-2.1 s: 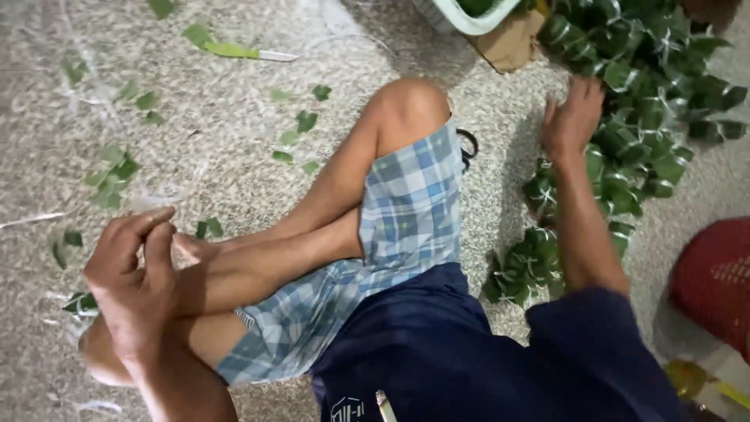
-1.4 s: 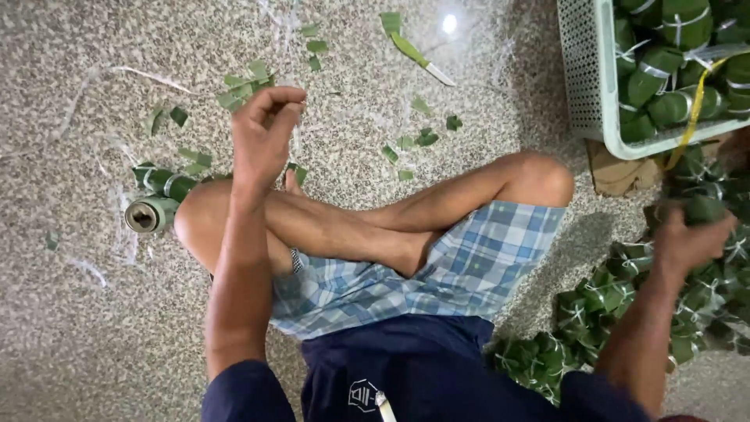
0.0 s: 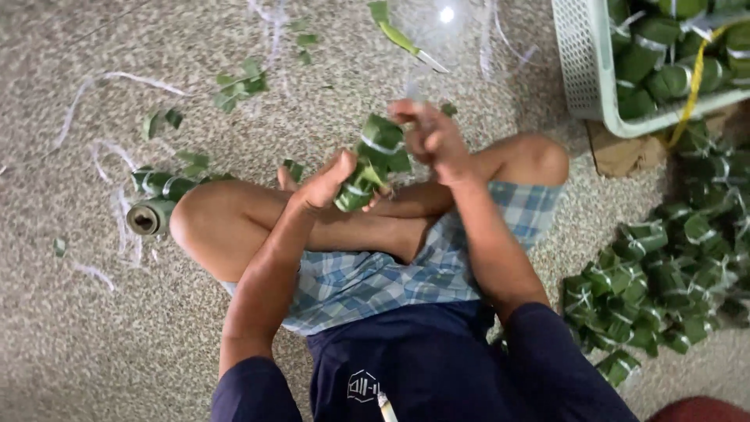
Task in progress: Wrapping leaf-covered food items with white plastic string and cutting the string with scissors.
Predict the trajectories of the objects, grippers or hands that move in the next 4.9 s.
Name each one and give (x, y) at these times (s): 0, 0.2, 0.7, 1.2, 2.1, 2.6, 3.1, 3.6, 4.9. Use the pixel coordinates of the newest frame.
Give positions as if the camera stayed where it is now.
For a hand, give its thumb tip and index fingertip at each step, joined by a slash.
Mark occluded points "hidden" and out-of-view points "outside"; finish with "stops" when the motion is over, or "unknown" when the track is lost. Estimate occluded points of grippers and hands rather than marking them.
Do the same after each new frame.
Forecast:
leaf-wrapped food bundle: (373, 162) (383, 171) (395, 163) (408, 170) (413, 173) (389, 147) (377, 149) (386, 152) (390, 154)
white plastic string: (409, 91) (400, 123) (413, 113) (407, 124) (401, 121) (370, 92) stops
left hand: (348, 150)/(381, 171) (346, 158)/(380, 165) (387, 192)/(387, 145) (381, 190)/(388, 185) (373, 183)/(382, 156) (378, 182)/(367, 139) (374, 173)/(361, 140) (385, 180)/(371, 138) (389, 173)/(379, 141)
right hand: (428, 135)/(402, 106) (399, 166)/(397, 120) (433, 153)/(401, 124) (424, 154)/(406, 141) (441, 149)/(408, 136) (442, 110)/(442, 88) (382, 160)/(385, 153) (407, 147)/(412, 151) (418, 159)/(419, 158)

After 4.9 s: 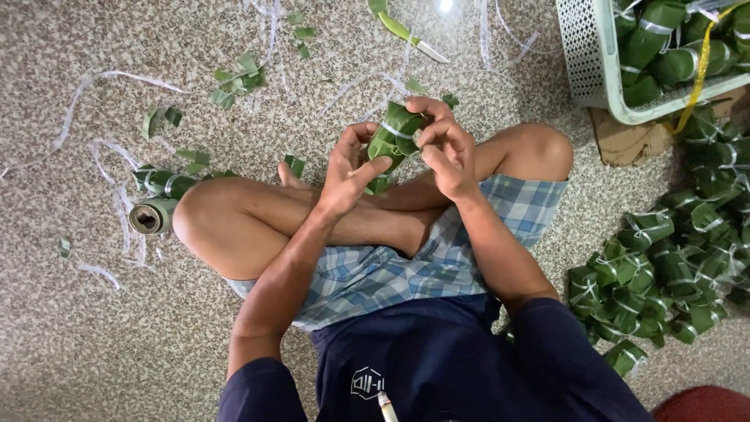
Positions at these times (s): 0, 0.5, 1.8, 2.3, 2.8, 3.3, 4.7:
leaf-wrapped food bundle: (391, 143) (395, 137) (400, 149) (402, 146) (384, 155) (379, 148) (369, 139)
left hand: (391, 162)/(381, 130) (386, 159)/(377, 126) (389, 170)/(385, 167) (398, 166)/(396, 157) (386, 172)/(376, 152) (384, 162)/(368, 121) (362, 149)/(361, 114)
right hand: (421, 148)/(421, 147) (402, 151)/(424, 96) (402, 156)/(404, 106) (408, 146)/(413, 108) (614, 150)/(612, 145) (535, 214)/(547, 209) (406, 245)/(418, 192)

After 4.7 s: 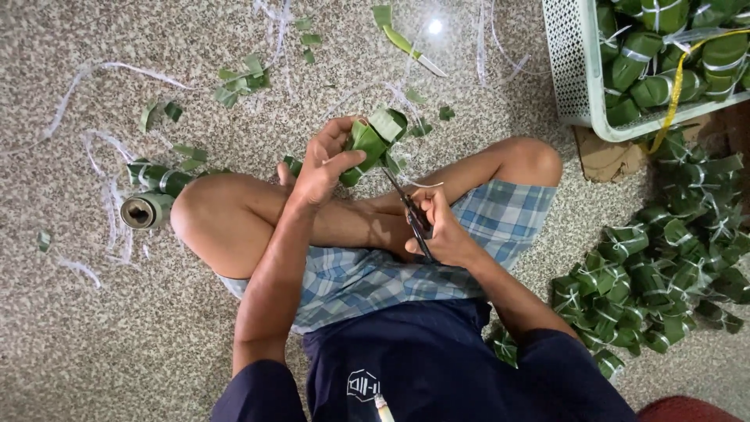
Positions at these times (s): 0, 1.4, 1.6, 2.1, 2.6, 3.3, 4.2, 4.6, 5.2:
leaf-wrapped food bundle: (370, 145) (386, 151) (392, 155) (384, 145) (385, 145) (366, 129) (384, 151) (398, 162) (403, 164)
black-handled scissors: (412, 216) (413, 212) (415, 209) (411, 206) (411, 205) (437, 201) (424, 98) stops
left hand: (363, 155)/(364, 122) (385, 174)/(378, 137) (389, 179)/(383, 132) (375, 172)/(364, 107) (378, 171)/(361, 105) (365, 152)/(345, 99) (384, 165)/(371, 135) (385, 176)/(382, 142) (384, 165)/(389, 156)
right hand: (402, 251)/(414, 200) (397, 235)/(415, 189) (393, 231)/(416, 185) (394, 224)/(416, 191) (394, 223)/(419, 192) (437, 178)/(436, 161) (409, 136)/(389, 106) (428, 139)/(403, 113) (430, 139)/(402, 117)

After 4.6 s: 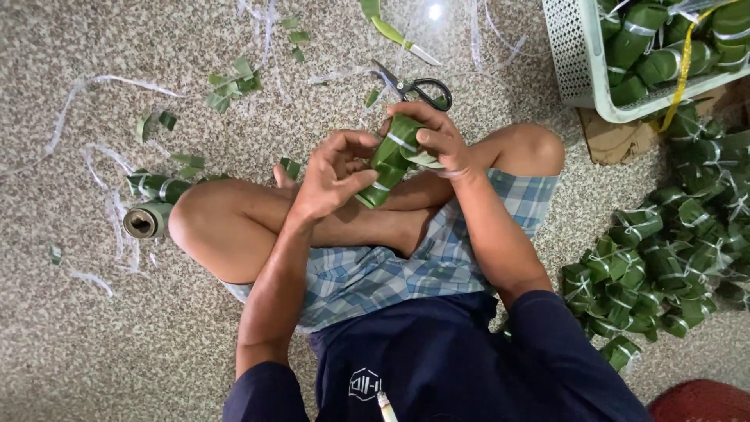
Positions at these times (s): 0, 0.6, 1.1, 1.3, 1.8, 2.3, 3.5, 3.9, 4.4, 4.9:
leaf-wrapped food bundle: (390, 161) (395, 162) (394, 163) (391, 161) (390, 173) (391, 154) (376, 146) (371, 150) (367, 150) (367, 145)
left hand: (377, 176)/(373, 142) (375, 166)/(379, 156) (367, 159)/(379, 159) (365, 157)/(380, 152) (382, 168)/(391, 147) (390, 172)/(381, 170) (360, 153)/(362, 133) (357, 147)/(360, 146) (344, 136)/(343, 141) (361, 145)/(358, 143)
right hand: (419, 136)/(393, 110) (421, 135)/(392, 114) (413, 128)/(387, 115) (407, 126)/(387, 113) (394, 141)/(381, 126) (399, 123)/(394, 111) (389, 144)/(374, 137) (374, 179)/(359, 148) (381, 153)/(366, 127) (375, 149)/(371, 129)

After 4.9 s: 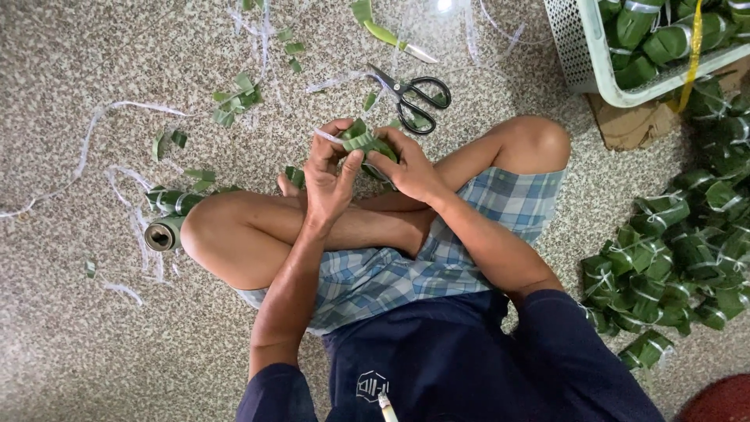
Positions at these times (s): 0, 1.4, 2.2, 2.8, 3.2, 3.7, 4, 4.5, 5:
leaf-wrapped food bundle: (368, 150) (363, 157) (376, 166) (372, 167) (369, 160) (378, 153) (377, 152) (381, 161) (387, 158)
left hand: (361, 151)/(358, 149) (351, 159)/(342, 122) (383, 182)/(366, 131) (373, 162)/(360, 137) (354, 161)/(350, 128) (370, 161)/(364, 141) (368, 151)/(356, 141) (367, 159)/(363, 159) (380, 161)/(380, 142)
right hand: (377, 153)/(373, 133) (380, 161)/(373, 148) (410, 132)/(396, 141) (397, 138)/(383, 145) (384, 158)/(383, 157) (394, 141)/(378, 122) (389, 147)/(380, 123) (376, 165)/(369, 140) (382, 152)/(375, 135)

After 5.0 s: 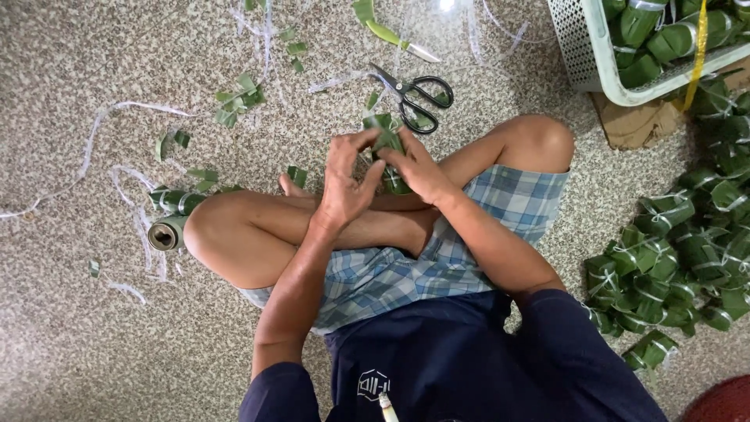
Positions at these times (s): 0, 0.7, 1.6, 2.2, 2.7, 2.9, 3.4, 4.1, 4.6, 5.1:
leaf-wrapped food bundle: (388, 155) (390, 139) (383, 132) (388, 137) (377, 141) (342, 129) (258, 126) (212, 133) (227, 137) (232, 133)
white plastic string: (341, 81) (341, 81) (341, 81) (341, 81) (341, 81) (341, 81) (341, 81) (392, 50) hidden hidden
left hand: (381, 158)/(381, 139) (360, 153)/(364, 146) (370, 146)/(371, 145) (348, 142)/(348, 138) (377, 142)/(371, 135) (336, 133)/(339, 109) (231, 133)/(258, 115) (214, 154)/(206, 127) (223, 157)/(216, 133) (228, 152)/(223, 130)
right hand: (383, 148)/(376, 131) (385, 148)/(387, 105) (376, 152)/(383, 117) (382, 144)/(388, 109) (369, 169)/(373, 117) (403, 119)/(401, 79) (401, 116)/(403, 109) outside unknown

